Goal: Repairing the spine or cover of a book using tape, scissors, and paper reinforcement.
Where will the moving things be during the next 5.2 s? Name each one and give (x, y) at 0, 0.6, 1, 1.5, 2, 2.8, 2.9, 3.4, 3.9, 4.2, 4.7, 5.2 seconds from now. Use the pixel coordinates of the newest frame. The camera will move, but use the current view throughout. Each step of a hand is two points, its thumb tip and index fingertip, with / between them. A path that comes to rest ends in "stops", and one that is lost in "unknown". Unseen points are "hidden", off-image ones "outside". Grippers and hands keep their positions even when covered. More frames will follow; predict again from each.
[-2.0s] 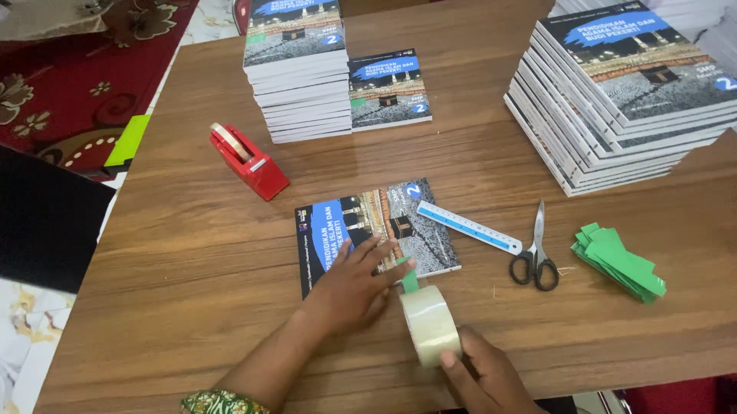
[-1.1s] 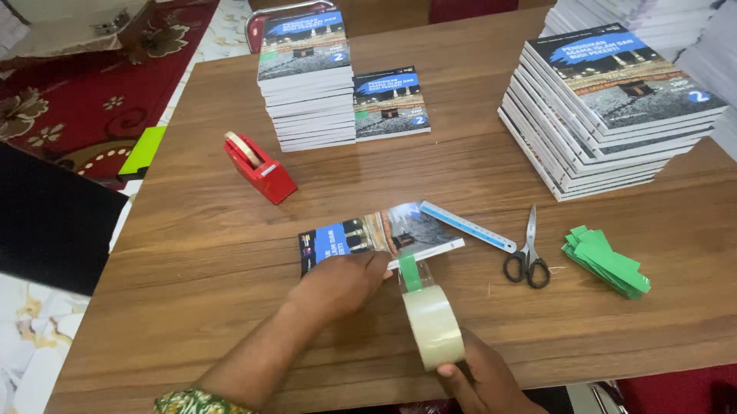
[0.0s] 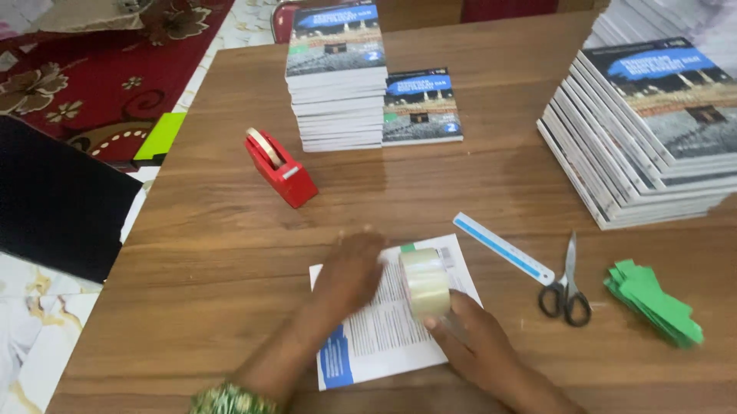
textbook with green spine label: (394, 310) (392, 313) (391, 315) (394, 291) (390, 291) (372, 284) stops
roll of clear packing tape: (424, 283) (429, 295) (421, 289) (404, 275) (402, 277) (360, 290) stops
black-handled scissors: (568, 283) (568, 283) (568, 283) (568, 283) (572, 285) (599, 389) (529, 392) (421, 374) (401, 350) (400, 348) (400, 350) (401, 344)
left hand: (383, 267)/(383, 241) (397, 300)/(379, 245) (400, 319)/(406, 265) (369, 286)/(377, 208) (401, 305)/(382, 259) (342, 318)/(333, 281) (341, 315)/(333, 279) (340, 311)/(331, 279) (338, 315)/(330, 283) (337, 314)/(329, 283) (338, 318)/(329, 284) (343, 322)/(331, 286)
right hand: (434, 324)/(431, 309) (434, 335)/(429, 309) (440, 352)/(443, 304) outside/(454, 335) (559, 300)/(574, 307) outside/(558, 393) outside (427, 386)/outside (400, 357)/(393, 390) (402, 357)/(394, 390) (398, 360)/(395, 393) (402, 355)/(390, 383)

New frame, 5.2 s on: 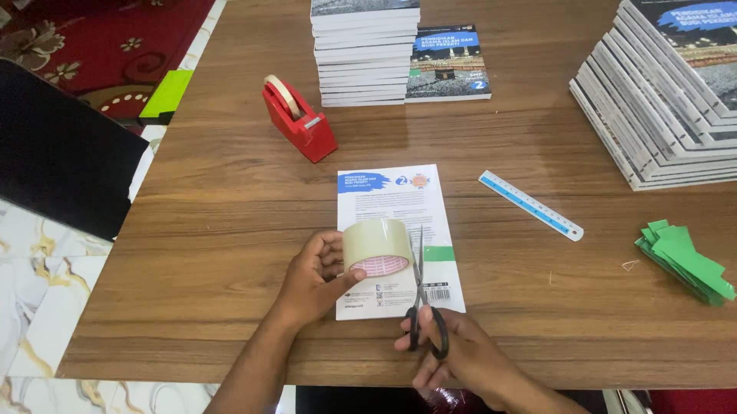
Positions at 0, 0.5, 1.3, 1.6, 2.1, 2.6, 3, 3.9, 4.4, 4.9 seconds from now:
textbook with green spine label: (396, 239) (396, 239) (396, 239) (387, 239) (377, 238) (377, 238) (377, 238) (369, 267) (403, 266) (407, 265)
roll of clear packing tape: (377, 247) (378, 226) (525, 236) (524, 212) stops
black-handled scissors: (421, 298) (496, 296) (584, 244) stops
left hand: (361, 276)/(349, 242) (358, 244)/(349, 222) (500, 215)/(492, 208) (395, 227)/(383, 182) (386, 213)/(356, 181) (386, 215)/(357, 186) (388, 215)/(361, 186) (433, 323)/(421, 263) (315, 223)/(313, 209) (410, 251)/(388, 212)
right hand: (424, 308)/(408, 336) (491, 333)/(481, 297) (594, 269)/(600, 265) (509, 323)/(508, 286) (406, 274)/(429, 206) (404, 301)/(423, 220) (407, 288)/(419, 226) (472, 278)/(445, 250) (455, 331)/(449, 291) (456, 331)/(448, 324)

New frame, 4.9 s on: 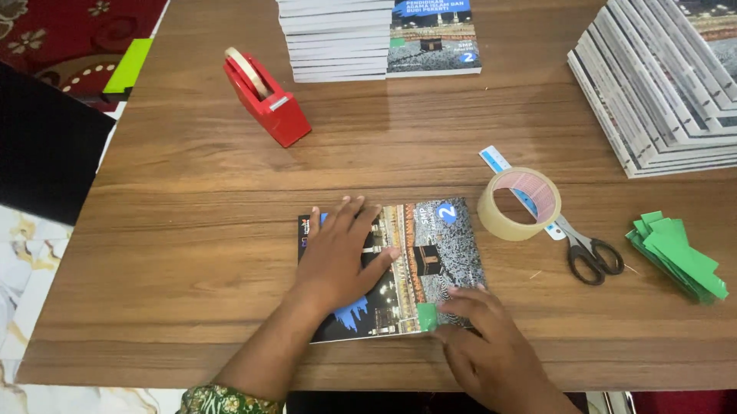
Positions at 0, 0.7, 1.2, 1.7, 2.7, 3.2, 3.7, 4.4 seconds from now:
textbook with green spine label: (391, 268) (396, 252) (390, 254) (392, 257) (486, 21) (430, 34) (441, 22) (441, 22)
textbook without spine label: (712, 40) (712, 40) (712, 40) (712, 40) (712, 40) (712, 40) (721, 33) (536, 175)
left hand: (395, 253)/(372, 208) (397, 248)/(366, 182) (350, 299)/(305, 273) (351, 311)/(325, 252) (432, 90)/(417, 68) (439, 101)/(411, 79) (463, 124)/(455, 109) (532, 141)/(587, 138)
right hand: (443, 344)/(434, 336) (432, 361)/(434, 311) (433, 337)/(459, 265) (454, 339)/(466, 281) (515, 39)/(517, 38) (447, 53)/(483, 36) (683, 75)/outside (635, 236)/(635, 203)

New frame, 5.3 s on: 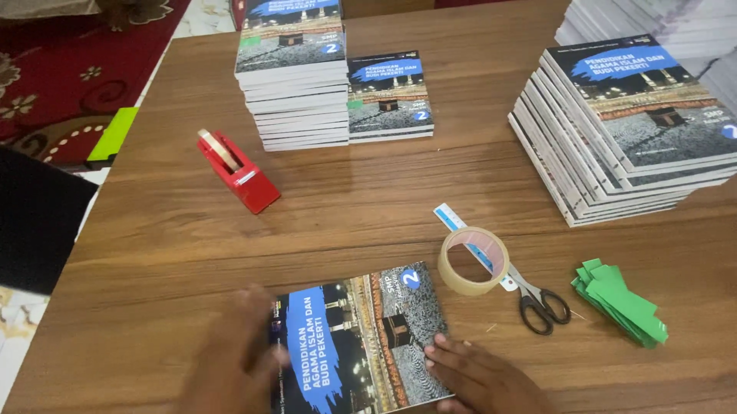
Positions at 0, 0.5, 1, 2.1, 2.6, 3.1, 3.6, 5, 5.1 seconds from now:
black-handled scissors: (530, 292) (530, 292) (530, 292) (530, 292) (530, 292) (530, 292) (530, 292) (583, 342) (580, 347)
textbook without spine label: (359, 343) (402, 269) (380, 256) (375, 262) stops
green paper strip: hidden hidden hidden hidden hidden (651, 319) (551, 318) (506, 330) (505, 320)
left hand: (280, 352)/(271, 301) (389, 323)/(372, 253) (408, 315)/(386, 243) (434, 334)/(428, 325) (596, 320)/(600, 306) (627, 306)/(635, 295) (528, 317)/(528, 314) (501, 333)/(506, 329) (501, 319)/(505, 312)
right hand: (438, 408)/(427, 364) (481, 322)/(468, 287) (431, 314)/(419, 269) (451, 307)/(463, 293) (670, 348)/(679, 333) (678, 352)/(676, 344) (580, 334)/(584, 308) (570, 377)/(586, 368) (574, 382)/(588, 374)

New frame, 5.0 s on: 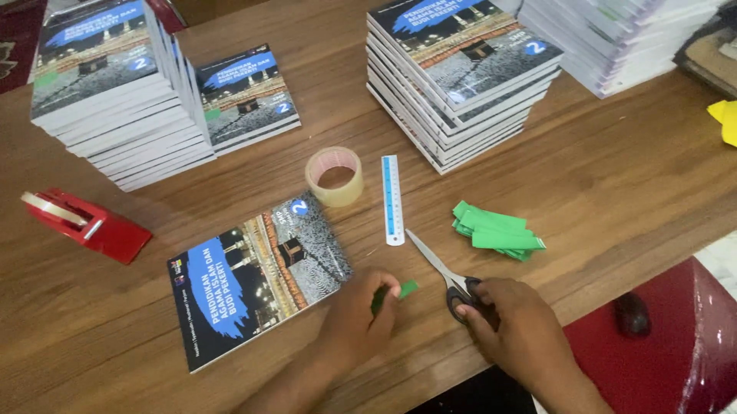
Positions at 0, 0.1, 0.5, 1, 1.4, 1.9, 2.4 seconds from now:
black-handled scissors: (453, 281) (453, 285) (418, 268) (306, 242) (298, 269) stops
green paper strip: (395, 293) (394, 283) (310, 262) (241, 265) (233, 278) (235, 283) (237, 283)
left hand: (392, 297)/(395, 291) (389, 284)/(393, 276) (305, 269)/(308, 258) (250, 264)/(253, 256) (250, 272)/(251, 270) (254, 280)/(253, 274) (253, 287)/(254, 273)
right hand: (463, 314)/(476, 301) (469, 317)/(479, 305) (439, 292)/(427, 269) (306, 288)/(322, 234) (309, 317)/(315, 255) (302, 319)/(316, 261) (306, 316)/(319, 264)

